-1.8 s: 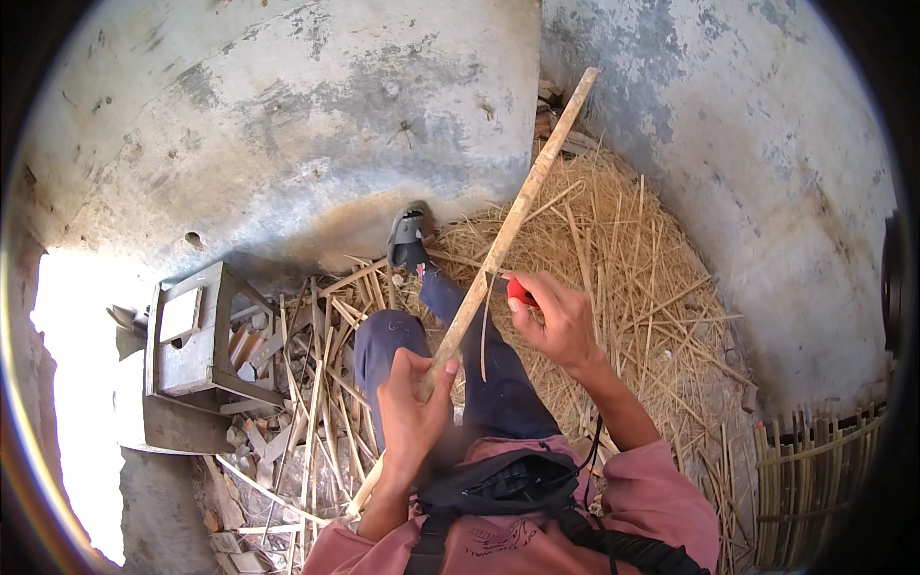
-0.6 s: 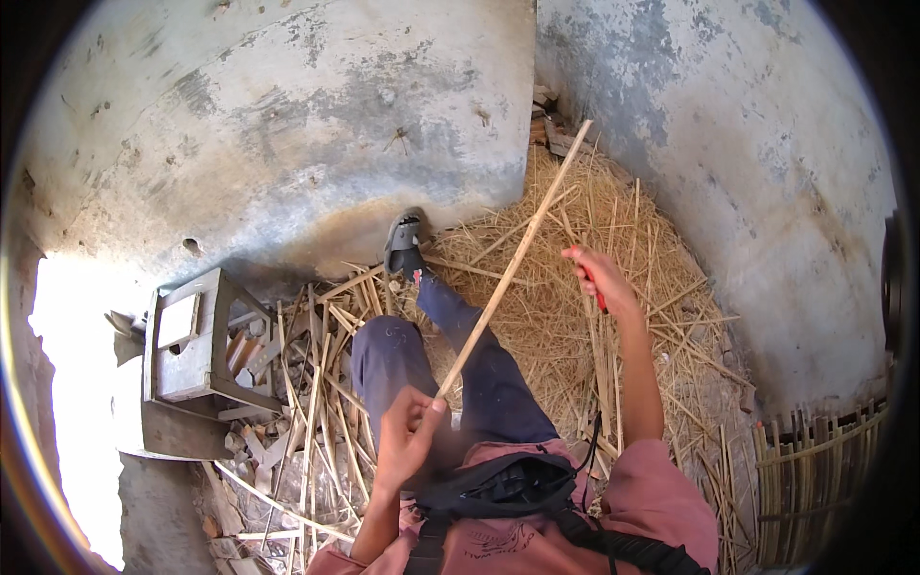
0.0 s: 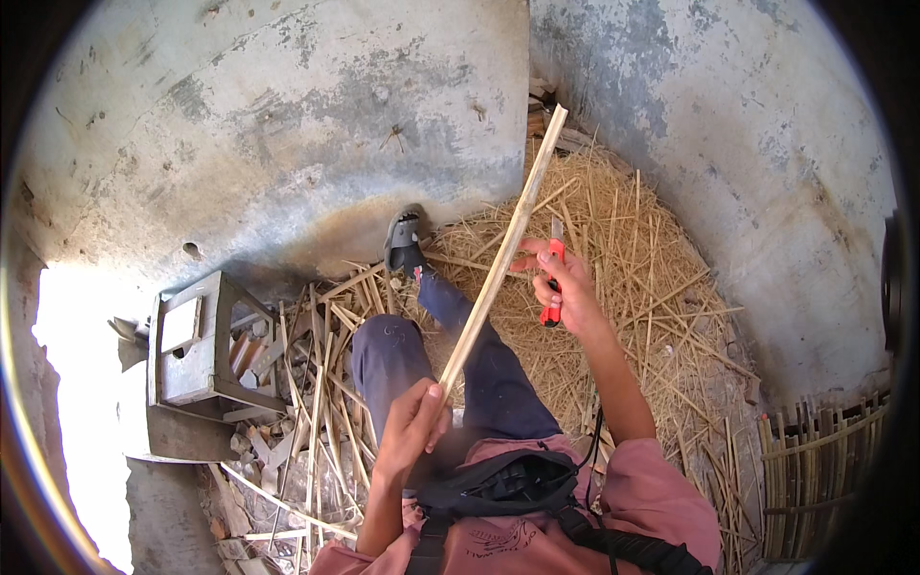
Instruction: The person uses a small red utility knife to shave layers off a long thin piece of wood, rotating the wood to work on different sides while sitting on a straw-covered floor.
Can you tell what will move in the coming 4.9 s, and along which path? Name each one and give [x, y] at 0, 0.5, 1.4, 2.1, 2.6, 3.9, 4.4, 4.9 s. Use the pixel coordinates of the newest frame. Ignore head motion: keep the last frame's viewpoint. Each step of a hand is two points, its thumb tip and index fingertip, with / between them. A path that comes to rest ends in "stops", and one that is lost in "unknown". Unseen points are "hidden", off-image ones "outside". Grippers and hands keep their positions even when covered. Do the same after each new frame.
long thin bamboo strip: [474, 323] [476, 331] [464, 294] [459, 292] [452, 292] [461, 285] [470, 287] [477, 280]
small red utility knife: [553, 276] [550, 274] [483, 357] [475, 363] [470, 366] [461, 353] stops
left hand: [436, 386]/[449, 404] [445, 383]/[454, 400] [468, 373]/[447, 354] [463, 368]/[454, 365] [458, 370]/[452, 363] [460, 354]/[446, 353] stops
right hand: [542, 252]/[520, 245] [520, 268]/[512, 255] [480, 367]/[479, 345] [471, 377]/[467, 351] [477, 378]/[460, 351] [474, 369]/[463, 344] [475, 368]/[462, 342] [480, 363]/[467, 335]

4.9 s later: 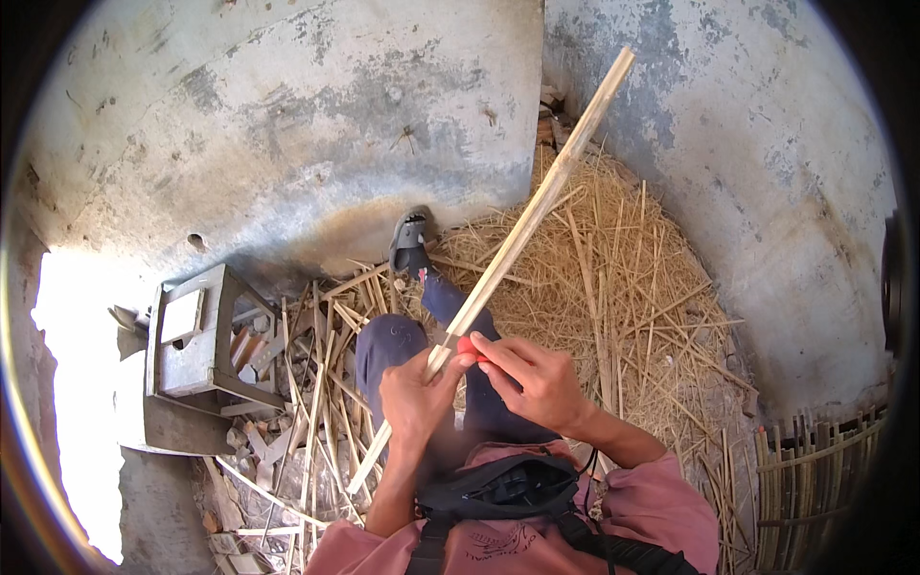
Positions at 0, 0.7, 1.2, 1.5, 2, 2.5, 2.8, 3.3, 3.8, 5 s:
long thin bamboo strip: [486, 283] [476, 309] [471, 327] [471, 328] [486, 332] [486, 333] [485, 332] [459, 311] [472, 303] [470, 295]
small red utility knife: [470, 348] [514, 311] [576, 256] [590, 265] [565, 273] [570, 274] [571, 275] [535, 315] [485, 355] [468, 364]
left hand: [471, 356]/[447, 360] [471, 370]/[440, 387] [447, 382]/[428, 405] [438, 378]/[430, 405] [442, 386]/[442, 411] [441, 389]/[433, 403] [442, 390]/[429, 404] [430, 370]/[439, 387] [455, 369]/[455, 374] [465, 368]/[451, 366]
right hand: [487, 365]/[476, 336] [523, 326]/[516, 290] [577, 261]/[576, 230] [584, 248]/[572, 231] [542, 260]/[523, 259] [535, 273]/[525, 260] [537, 275]/[526, 259] [524, 325]/[524, 302] [477, 369]/[477, 347] [472, 380]/[457, 346]

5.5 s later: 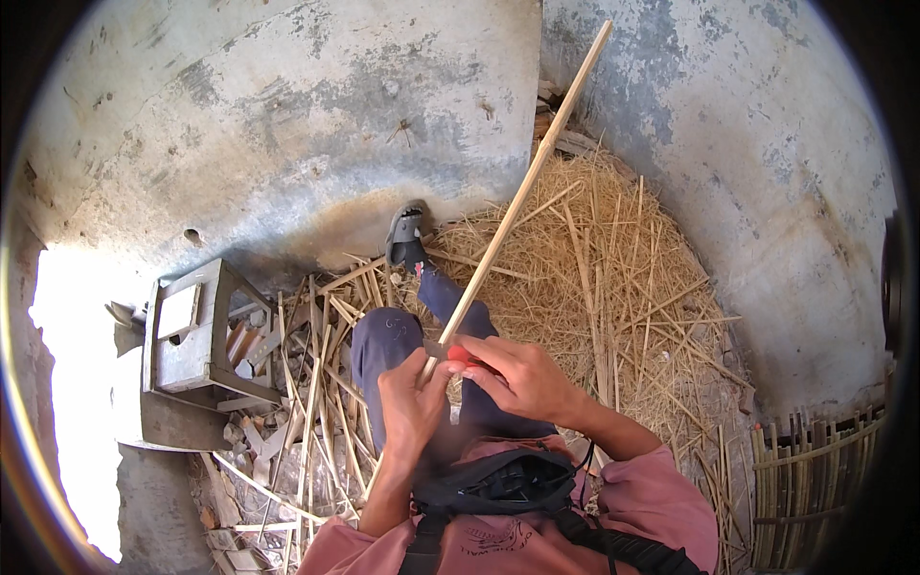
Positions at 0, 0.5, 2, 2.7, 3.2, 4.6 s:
long thin bamboo strip: [473, 287] [480, 285] [482, 299] [472, 315] [453, 334] [430, 351]
small red utility knife: [463, 355] [464, 352] [492, 318] [516, 291] [533, 233] [598, 262]
left hand: [460, 357]/[442, 365] [460, 355]/[439, 364] [443, 358]/[430, 387] [437, 362]/[424, 397] [427, 378]/[414, 408] [397, 412]/[407, 440]
right hand: [470, 371]/[458, 336] [471, 369]/[463, 334] [489, 335]/[492, 305] [507, 304]/[512, 278] [531, 245]/[530, 233] [604, 267]/[606, 230]

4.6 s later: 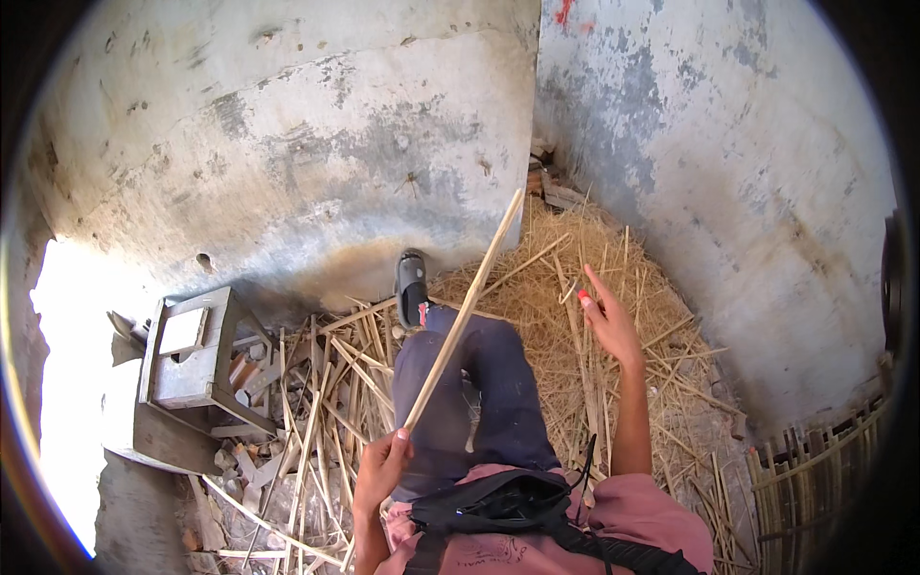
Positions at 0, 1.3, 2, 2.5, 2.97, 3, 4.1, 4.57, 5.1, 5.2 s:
long thin bamboo strip: [434, 375] [431, 339] [462, 321] [487, 315] [485, 314] [485, 314] [488, 324] [487, 337] stops
small red utility knife: [584, 296] [581, 319] [566, 277] [527, 284] [547, 292] [549, 291] [522, 321] [521, 325] [523, 312] [531, 301]
left hand: [402, 429]/[410, 458] [382, 435]/[404, 467] [399, 420]/[417, 450] [386, 380]/[387, 375] [487, 315]/[503, 330] [487, 316]/[501, 335] [486, 319]/[493, 352] [510, 343]/[513, 340] [511, 346]/[494, 359] [512, 350]/[492, 362]
right hand: [589, 300]/[591, 268] [563, 322]/[576, 294] [550, 256]/[526, 247] [507, 266]/[485, 287] [528, 293]/[523, 268] [533, 292]/[530, 267] [510, 330]/[519, 313] [509, 332]/[514, 315] [510, 318]/[518, 301] [517, 307]/[525, 293]

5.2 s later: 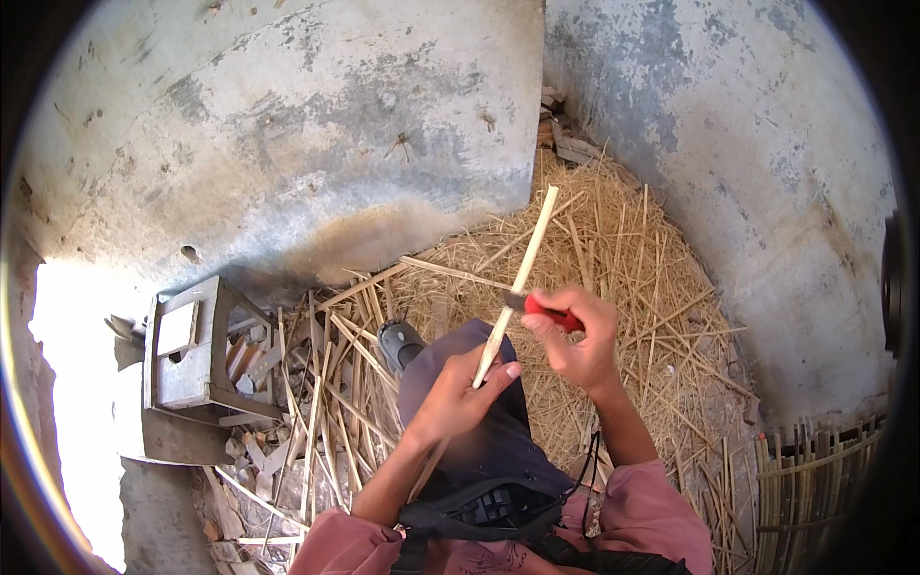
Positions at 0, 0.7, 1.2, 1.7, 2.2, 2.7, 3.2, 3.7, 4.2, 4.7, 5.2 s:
small red utility knife: [543, 310] [573, 238] [599, 233] [525, 345] [522, 346] [581, 244] [634, 181] [571, 298] [542, 328] [545, 334] [532, 343]
left hand: [518, 367]/[495, 379] [519, 364]/[493, 379] [508, 366]/[504, 373] [512, 371]/[513, 352] [516, 365]/[512, 349] [519, 362]/[509, 349] [519, 361]/[506, 353] [506, 356]/[507, 366] [487, 355]/[517, 353] [490, 358]/[514, 348] [495, 368]/[492, 347]
right hand: [525, 319]/[536, 299] [562, 232]/[569, 221] [596, 240]/[597, 231] [513, 360]/[528, 341] [512, 356]/[522, 341] [560, 251]/[570, 242] [620, 187]/[623, 188] [557, 306]/[567, 287] [527, 338]/[545, 317] [527, 346]/[545, 324] [517, 357]/[533, 334]

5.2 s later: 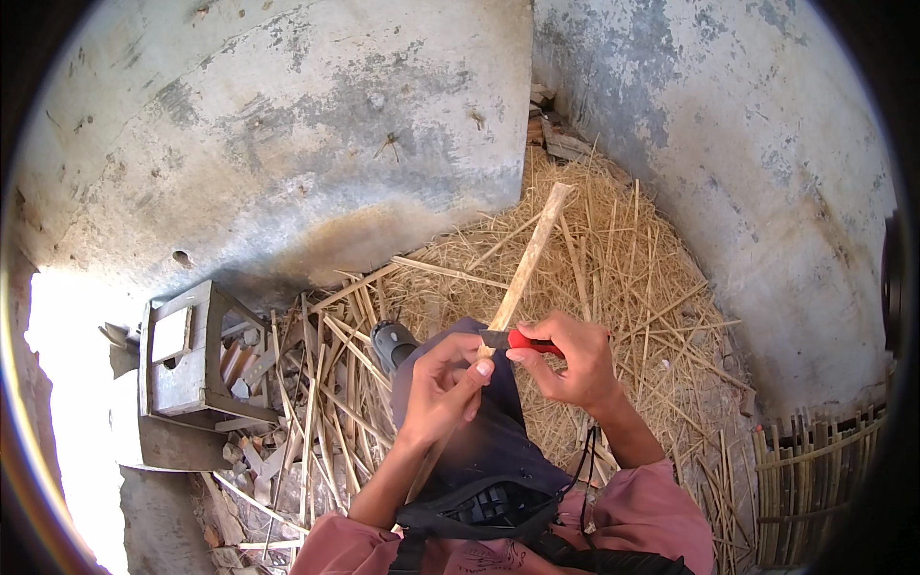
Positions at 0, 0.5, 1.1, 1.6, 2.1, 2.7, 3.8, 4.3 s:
small red utility knife: [525, 341] [530, 326] [537, 286] [579, 220] [566, 255] [553, 289] [510, 337] [508, 345]
left hand: [488, 366]/[484, 345] [488, 360]/[486, 343] [484, 352]/[479, 336] [483, 351]/[482, 338] [476, 354]/[487, 341] [465, 353]/[487, 352] [469, 352]/[491, 352] [508, 362]/[480, 348]
right hand: [510, 356]/[525, 332] [511, 337]/[529, 317] [515, 299]/[534, 281] [562, 219]/[573, 212] [605, 204]/[609, 209] [537, 307]/[554, 267] [498, 351]/[510, 330] [498, 357]/[507, 338]

